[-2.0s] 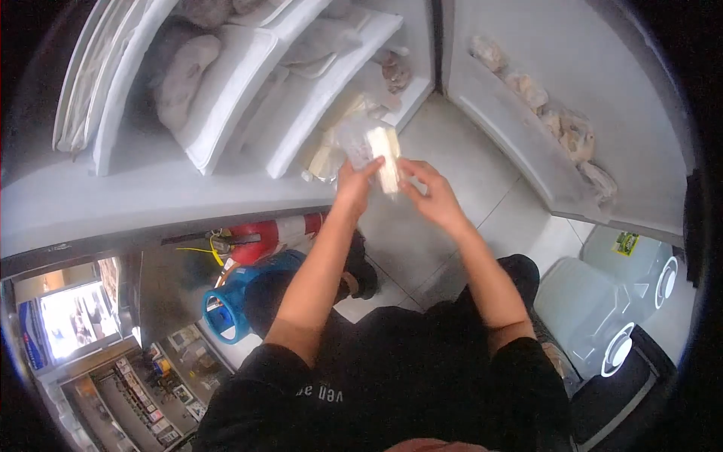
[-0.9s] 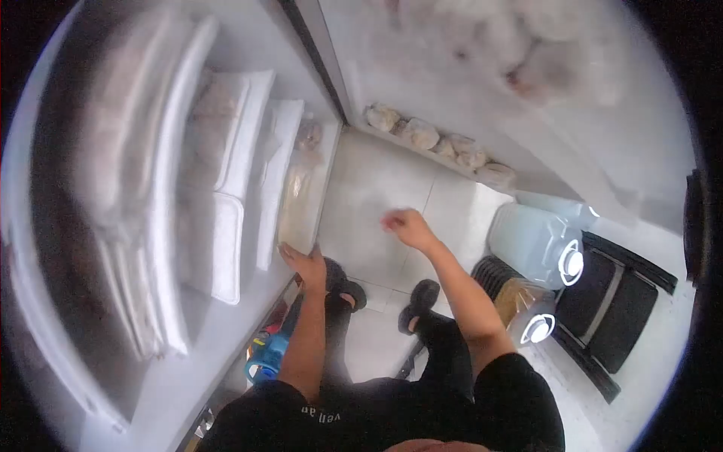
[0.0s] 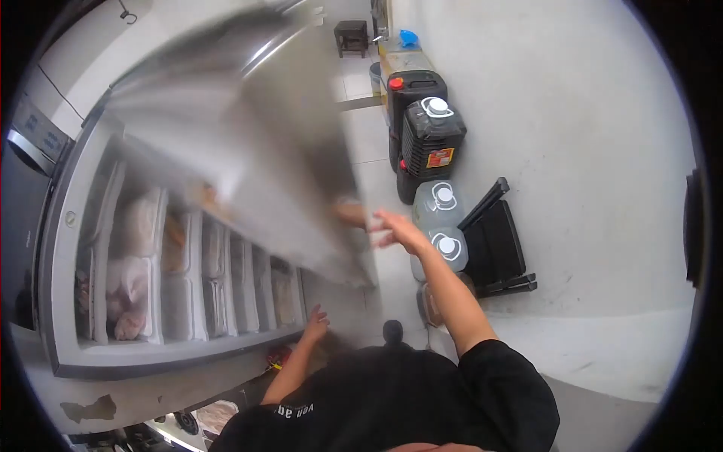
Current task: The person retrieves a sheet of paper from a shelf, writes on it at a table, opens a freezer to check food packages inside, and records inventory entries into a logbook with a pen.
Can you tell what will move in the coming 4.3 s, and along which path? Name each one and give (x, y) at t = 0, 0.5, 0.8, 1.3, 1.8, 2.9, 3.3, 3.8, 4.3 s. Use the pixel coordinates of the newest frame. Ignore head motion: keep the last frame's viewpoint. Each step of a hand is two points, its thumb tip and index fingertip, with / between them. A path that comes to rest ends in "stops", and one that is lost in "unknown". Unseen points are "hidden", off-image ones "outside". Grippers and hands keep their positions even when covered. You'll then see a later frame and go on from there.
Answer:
upright freezer door: (254, 164) (164, 282) (164, 282) (164, 282) hidden hidden hidden hidden hidden
left hand: (327, 318)/(323, 311) (300, 354)/(298, 351) (288, 291)/(289, 290) (302, 116)/(299, 119) (299, 66)/(296, 70) (297, 32)/(290, 32) (291, 24)/(288, 23) (289, 21)/(291, 23) (310, 18)/(307, 18)
right hand: (386, 208)/(377, 214) (389, 216)/(390, 216) (339, 194)/(341, 190) (354, 98)/(357, 103) (330, 48)/(332, 51) (319, 9)/(318, 9) (313, 15)/(311, 17) (289, 22)/(288, 25) (307, 20)/(304, 20)

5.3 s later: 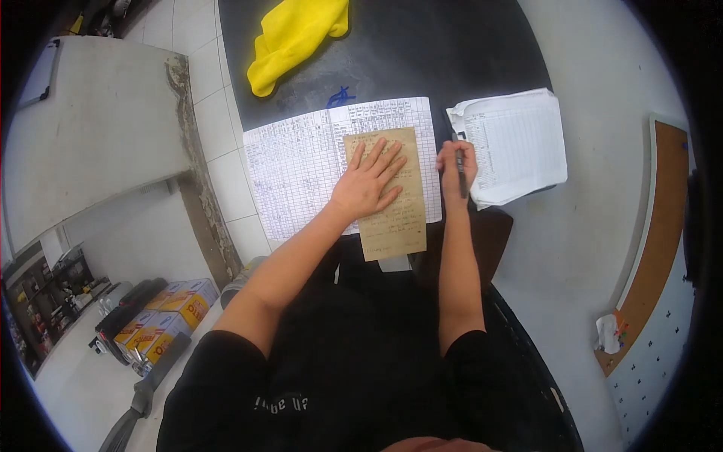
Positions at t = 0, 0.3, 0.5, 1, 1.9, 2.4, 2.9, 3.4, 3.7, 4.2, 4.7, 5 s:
black pen: (461, 173) (472, 166) (468, 165) (457, 182) (457, 175) (457, 167) (453, 113) (449, 115) (449, 115) (443, 115) stops
left hand: (399, 189)/(404, 157) (399, 191)/(403, 158) (400, 190)/(404, 157) (400, 187)/(406, 155) (400, 190)/(404, 157) (419, 179)/(414, 146) (419, 175)/(415, 139) stops
right hand: (446, 144)/(449, 148) (488, 151)/(458, 135) (480, 148)/(452, 135) (440, 145)/(442, 141) (438, 143)/(446, 145) (438, 142)/(445, 145) (414, 101)/(426, 112) (414, 102)/(427, 114) (410, 103)/(425, 115) stops

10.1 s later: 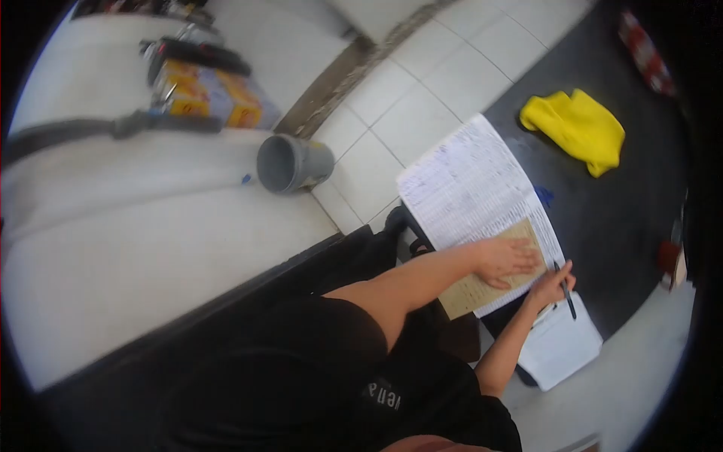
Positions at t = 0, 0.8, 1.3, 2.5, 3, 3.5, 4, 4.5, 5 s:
yellow cloth: (577, 129) (577, 129) (577, 129) (577, 129) (577, 129) (619, 141) stops
black pen: (566, 292) (574, 286) hidden hidden (506, 304) (468, 273) (451, 259) (413, 226) (414, 280)
brown sheet of paper: (491, 271) (491, 271) (491, 271) (491, 271) (524, 252) (504, 236) (497, 233) (477, 229) (481, 233)
open logbook: (480, 215) (480, 215) (480, 215) (497, 215) (502, 207) (501, 195) (502, 196) (511, 200) (506, 198)
left hand: (509, 287)/(535, 268) (509, 287)/(532, 271) (347, 212)/(343, 208) (307, 170)/(302, 163) (525, 117)/(536, 103) (595, 129)/(610, 141) (519, 103)/(504, 100) (569, 144)/(562, 141) (543, 160)/(573, 168)
right hand: (569, 263)/(558, 276) (576, 261)/(568, 261) (600, 219)/(584, 219) (497, 196)/(513, 191) (519, 300)/(523, 309) (481, 278)/(480, 286) (459, 267)/(463, 276) (418, 237)/(420, 243) (434, 290)/(428, 297)

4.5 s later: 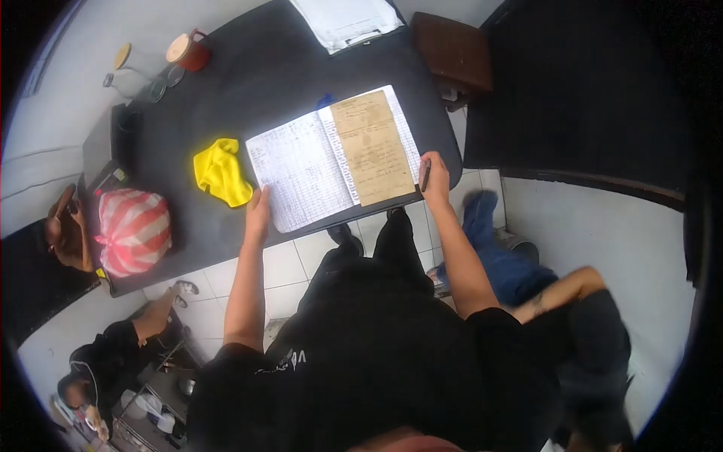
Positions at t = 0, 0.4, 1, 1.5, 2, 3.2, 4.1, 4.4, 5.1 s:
black pen: (426, 175) (443, 131) (396, 34) (406, 78) (426, 111) (424, 121) (431, 110) (433, 112) (512, 118)
brown sheet of paper: (373, 148) (371, 146) (371, 136) (371, 138) (369, 143) (381, 185) (375, 194) (376, 195) (378, 183)
left hand: (266, 188)/(271, 190) (295, 184)/(271, 171) (387, 147)/(372, 128) (388, 150)/(371, 128) (361, 185)/(344, 164) (382, 194)/(374, 168) (378, 199)/(372, 177) (377, 199)/(371, 177) (379, 182)/(365, 156)
right hand: (426, 164)/(426, 158) (428, 115)/(435, 111) (385, 29)/(389, 22) (400, 64)/(388, 71) (403, 98)/(404, 94) (403, 104)/(405, 97) (406, 96)/(407, 93) (406, 96)/(409, 93) (502, 106)/(504, 109)

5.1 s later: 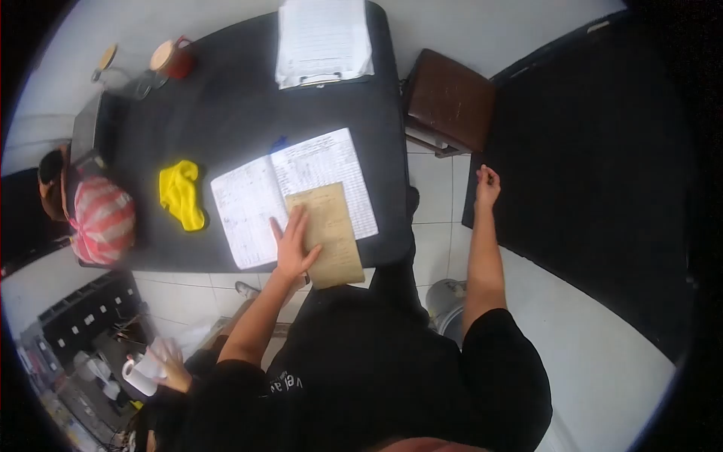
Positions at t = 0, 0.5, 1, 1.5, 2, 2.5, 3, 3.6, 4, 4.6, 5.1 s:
black pen: (489, 179) (496, 126) (479, 123) (478, 130) (478, 139) (368, 196) (365, 207) (382, 152) (369, 139) stops
brown sheet of paper: (325, 235) (324, 233) (324, 233) (324, 233) (324, 233) (325, 238) (329, 236) (331, 236) (330, 235) (332, 221) (331, 218)
brown padded stool: (450, 99) (452, 95) (435, 99) (401, 89) (414, 101) stops
left hand: (322, 241)/(313, 212) (437, 105)/(416, 93) (405, 106)/(391, 111) (429, 119)/(417, 116) (387, 207)/(374, 184) (324, 255)/(314, 234) (326, 251)/(315, 228) (335, 226)/(336, 199) (333, 225)/(334, 199) (341, 199)/(336, 176) (345, 190)/(334, 163)
right hand: (482, 165)/(484, 167) (485, 117)/(496, 124) (469, 112)/(478, 118) (427, 105)/(427, 105) (470, 129)/(468, 124) (354, 184)/(357, 168) (352, 188)/(357, 169) (355, 141)/(354, 143) (339, 135)/(350, 140) stops

